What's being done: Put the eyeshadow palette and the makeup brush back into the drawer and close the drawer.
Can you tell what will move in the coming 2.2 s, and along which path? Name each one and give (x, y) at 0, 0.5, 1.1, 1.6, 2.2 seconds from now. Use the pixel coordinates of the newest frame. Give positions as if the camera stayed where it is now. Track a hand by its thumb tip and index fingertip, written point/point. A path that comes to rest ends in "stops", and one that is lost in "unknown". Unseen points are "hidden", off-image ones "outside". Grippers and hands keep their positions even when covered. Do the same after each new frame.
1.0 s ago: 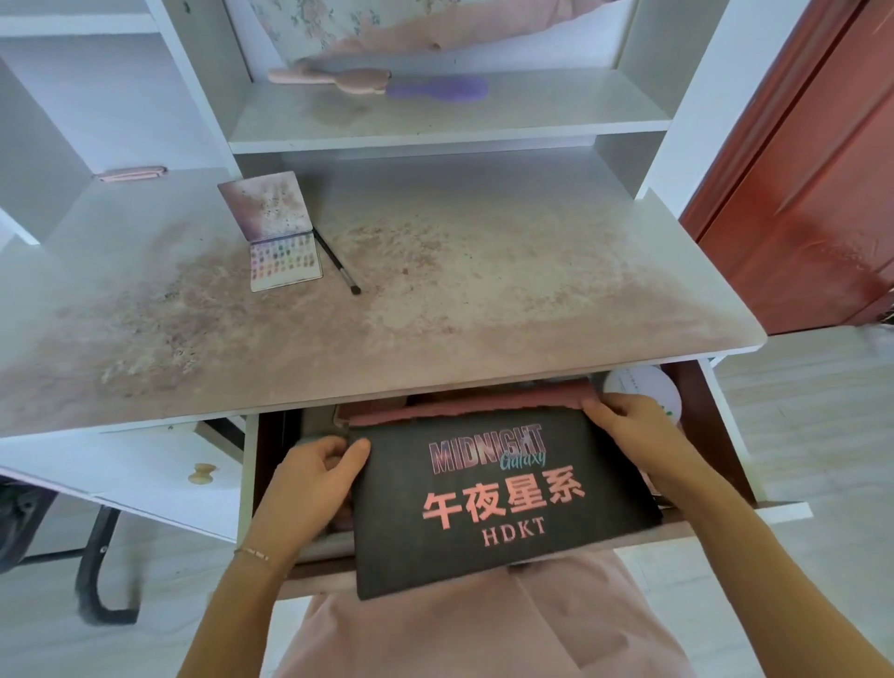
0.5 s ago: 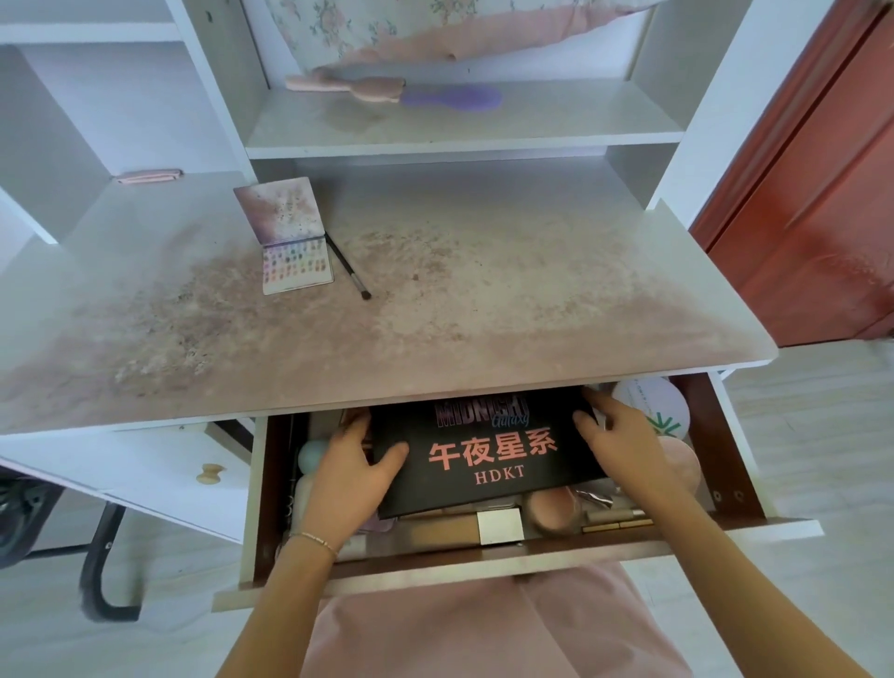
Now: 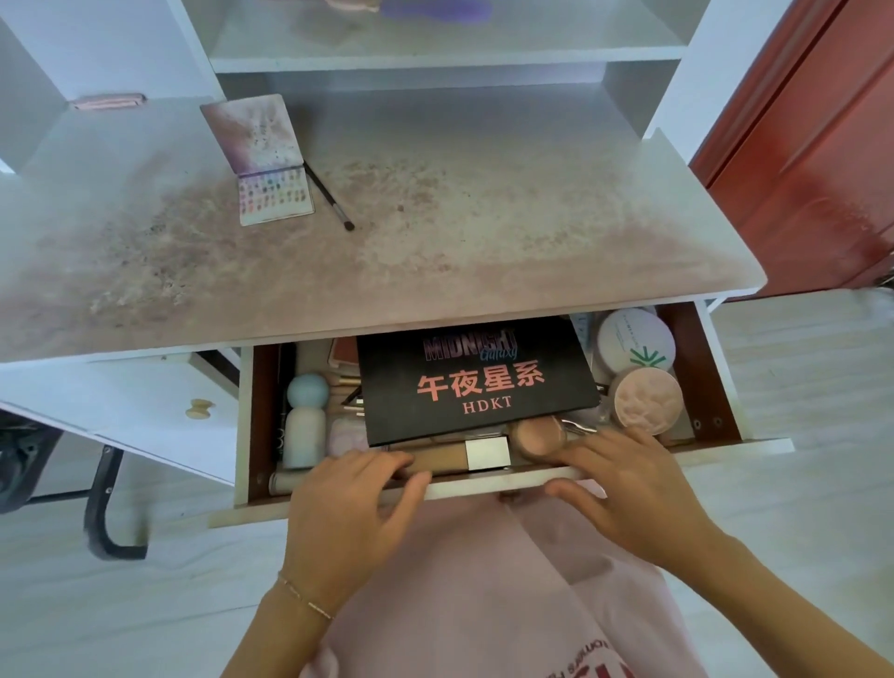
wide white desk drawer: (496, 440) (496, 401) (492, 352) (493, 352) (487, 341)
left hand: (423, 470)/(411, 464) (432, 430)/(402, 425) (415, 331)/(403, 303) (389, 414)/(381, 362) (385, 398)/(376, 360)
right hand: (543, 470)/(552, 465) (546, 412)/(562, 407) (534, 329)/(548, 283) (535, 388)/(538, 338) (551, 371)/(535, 350)

